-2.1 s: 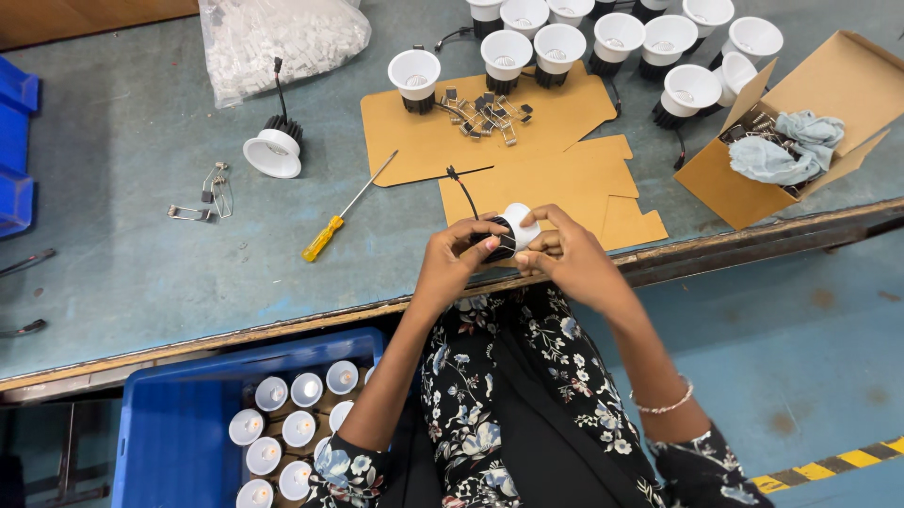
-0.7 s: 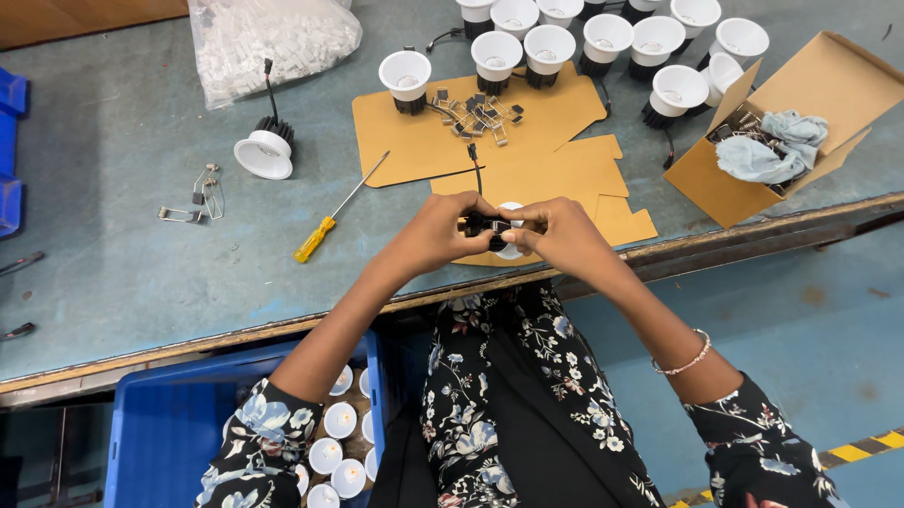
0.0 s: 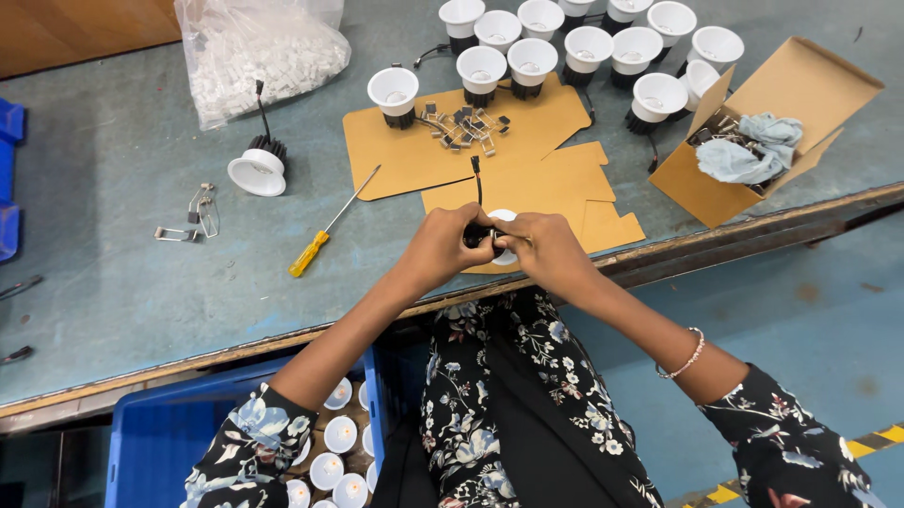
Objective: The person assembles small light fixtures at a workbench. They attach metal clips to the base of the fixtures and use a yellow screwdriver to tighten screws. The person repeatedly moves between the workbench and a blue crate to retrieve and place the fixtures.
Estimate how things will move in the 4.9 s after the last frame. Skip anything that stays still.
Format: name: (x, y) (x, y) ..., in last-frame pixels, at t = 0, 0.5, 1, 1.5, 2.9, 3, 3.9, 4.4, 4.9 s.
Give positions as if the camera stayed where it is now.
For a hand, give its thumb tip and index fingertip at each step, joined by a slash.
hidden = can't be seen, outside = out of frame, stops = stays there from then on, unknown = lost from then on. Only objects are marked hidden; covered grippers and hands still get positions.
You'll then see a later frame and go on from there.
white and black light fixture: (493, 237) (494, 233) (497, 234) (497, 238) (485, 253) stops
yellow-handled screwdriver: (329, 227) (329, 227) (329, 227) (329, 227) (327, 235) (326, 236) (420, 188) (442, 180) (456, 182)
metal spring clip: (494, 237) (491, 231) (489, 230) (492, 234) (502, 264) stops
left hand: (491, 245)/(485, 226) (485, 245)/(479, 225) (489, 241)/(475, 230) (486, 243)/(480, 231) (323, 282)/(292, 257) (311, 283)/(292, 266) (360, 110)/(397, 152) (399, 95)/(421, 141) (412, 88)/(441, 132)
right hand: (504, 241)/(492, 223) (500, 236)/(490, 225) (505, 237)/(485, 221) (504, 239)/(487, 226) (493, 276)/(507, 271) (493, 276)/(506, 270) (502, 277)/(504, 268) stops

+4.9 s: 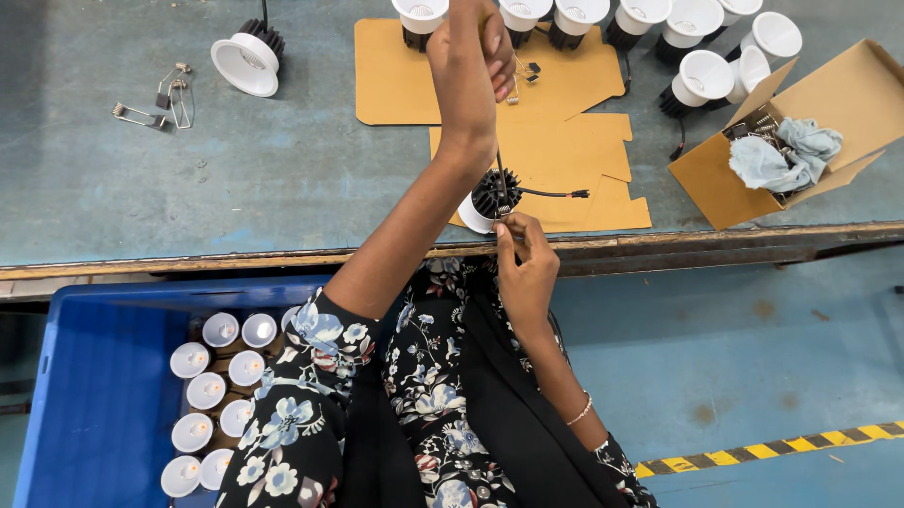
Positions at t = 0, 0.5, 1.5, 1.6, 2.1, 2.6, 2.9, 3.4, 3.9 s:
white and black light fixture: (490, 199) (482, 204) (483, 208) (484, 208) (483, 216) (484, 212) (485, 213) (502, 215) (510, 206)
yellow-handled screwdriver: (492, 113) (493, 177) (495, 170) (496, 170) (496, 166) (495, 163) (497, 173) (382, 113) (409, 156)
left hand: outside/(483, 54) outside/(501, 52) outside/(496, 48) outside/(498, 50) outside/(523, 62) outside/(498, 56) outside/(502, 61) (345, 102)/(355, 97) (367, 149)/(358, 136)
right hand: (503, 226)/(504, 220) (497, 221)/(500, 221) (498, 226)/(503, 228) (498, 226)/(503, 227) (496, 228)/(500, 230) (504, 227)/(501, 238) (497, 227)/(503, 234) (483, 239)/(515, 197) (515, 217)/(514, 196)

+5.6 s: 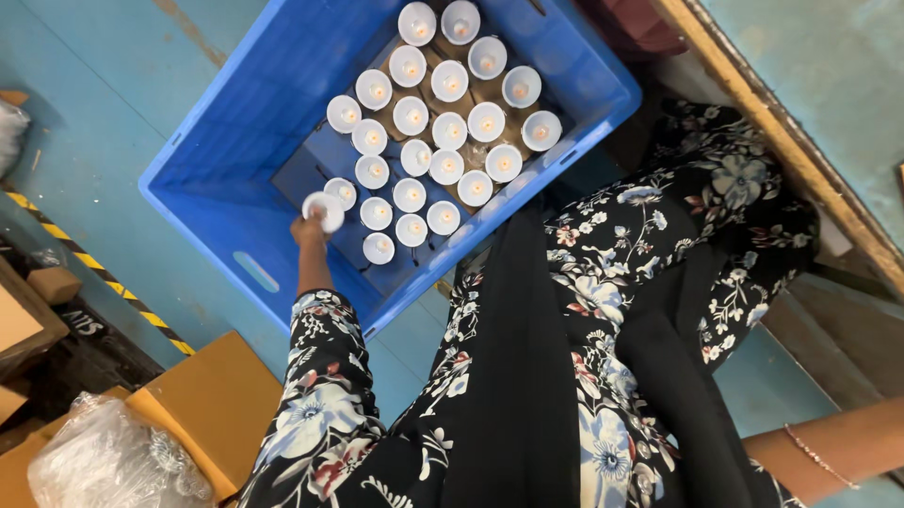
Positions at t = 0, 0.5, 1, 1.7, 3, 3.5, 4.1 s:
white and black light fixture: (322, 213) (390, 277) hidden hidden hidden hidden hidden
left hand: (320, 193)/(316, 200) (406, 258)/(385, 247) (492, 222)/(476, 215) (563, 187)/(538, 189) outside outside outside

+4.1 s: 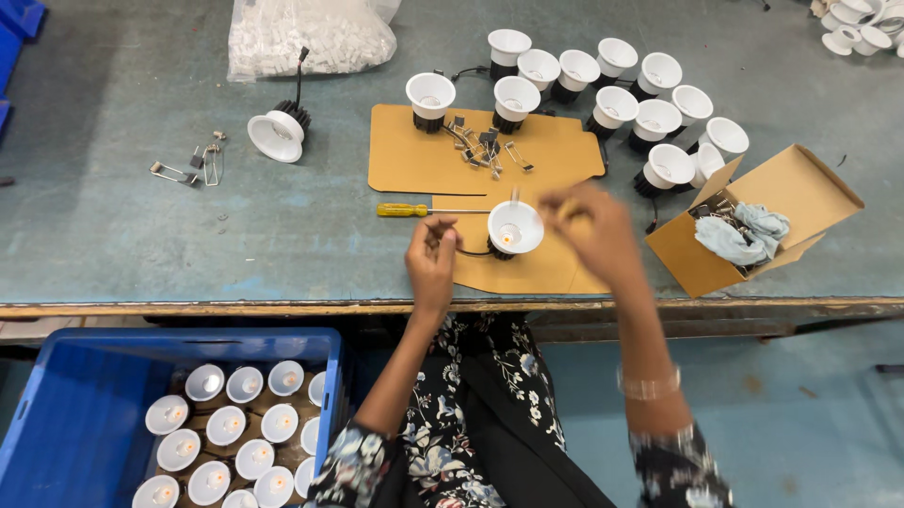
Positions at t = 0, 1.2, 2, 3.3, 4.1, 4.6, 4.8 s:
white and black light fixture: (514, 230) (514, 230) (514, 230) (493, 235) (507, 258) stops
metal spring clip: (520, 199) (528, 322) (492, 335) (554, 289) (498, 271) (495, 275) (493, 278)
left hand: (452, 228)/(456, 218) (483, 352)/(477, 378) (492, 332)/(498, 320) (484, 269)/(466, 215) (476, 280)/(493, 241) (487, 256)/(499, 251) (488, 264)/(495, 254)
right hand: (542, 218)/(544, 200) (530, 341)/(515, 340) (503, 357)/(497, 330) (552, 308)/(537, 298) (507, 280)/(486, 282) (500, 289)/(480, 293) (497, 294)/(481, 296)

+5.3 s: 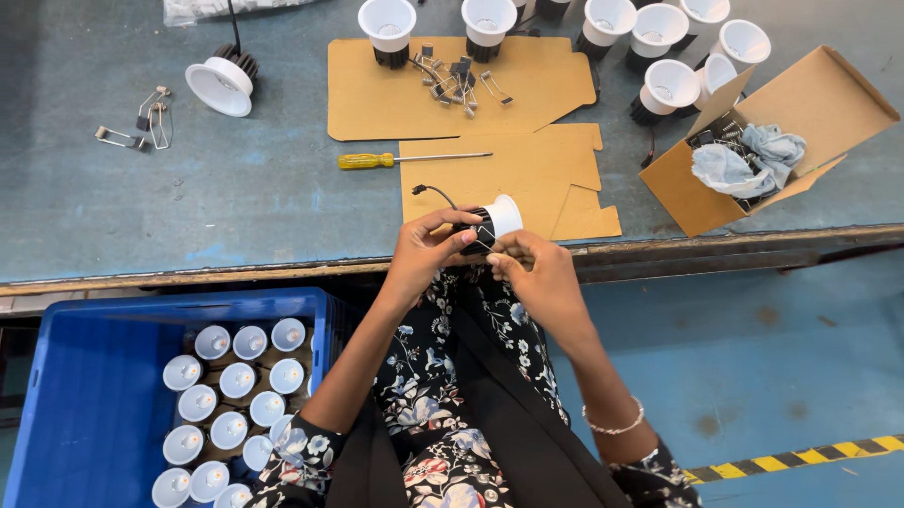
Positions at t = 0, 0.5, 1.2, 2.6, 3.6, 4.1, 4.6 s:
white and black light fixture: (492, 226) (481, 298) (461, 359) (458, 367) (457, 370) stops
metal spring clip: (483, 243) (481, 316) (457, 350) (450, 354) (450, 357) stops
left hand: (470, 233)/(477, 223) (465, 326)/(464, 311) (446, 354)/(450, 342) (447, 361)/(447, 353) (447, 364)/(445, 357) (447, 365)/(442, 358) (440, 366)/(448, 360)
right hand: (492, 256)/(494, 249) (488, 334)/(475, 295) (459, 358)/(450, 342) (456, 360)/(450, 354) stops

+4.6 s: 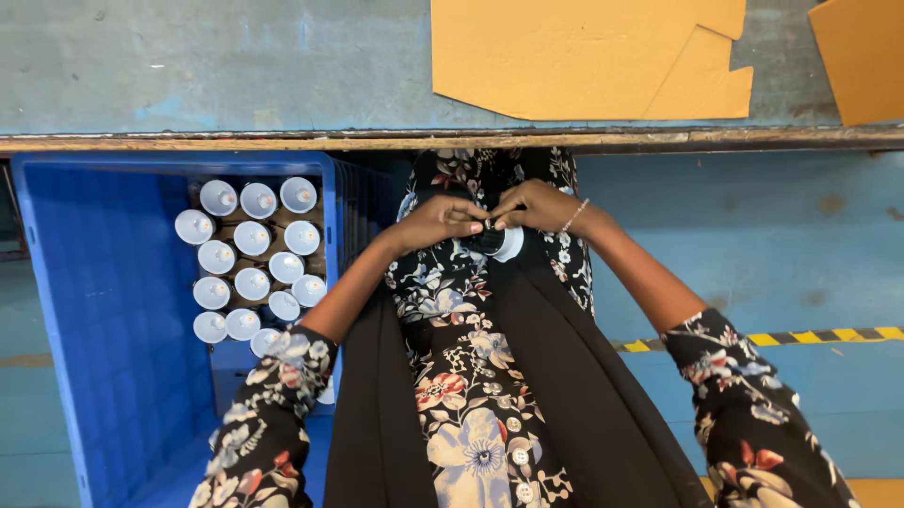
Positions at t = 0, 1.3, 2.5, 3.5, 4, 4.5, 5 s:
white and black light fixture: (497, 240) (501, 231) (488, 226) (506, 223) (587, 139) outside outside
metal spring clip: (489, 223) hidden (483, 211) (552, 166) (627, 118) (558, 1) outside
left hand: (479, 227)/(488, 219) (435, 286)/(435, 285) (440, 222)/(445, 167) (476, 160)/(490, 134) (454, 335)/(464, 300) outside outside
right hand: (499, 228)/(489, 218) (494, 220)/(483, 207) (491, 219)/(483, 207) (502, 217)/(495, 200) (637, 132)/(636, 103) (561, 13)/outside (569, 13)/outside

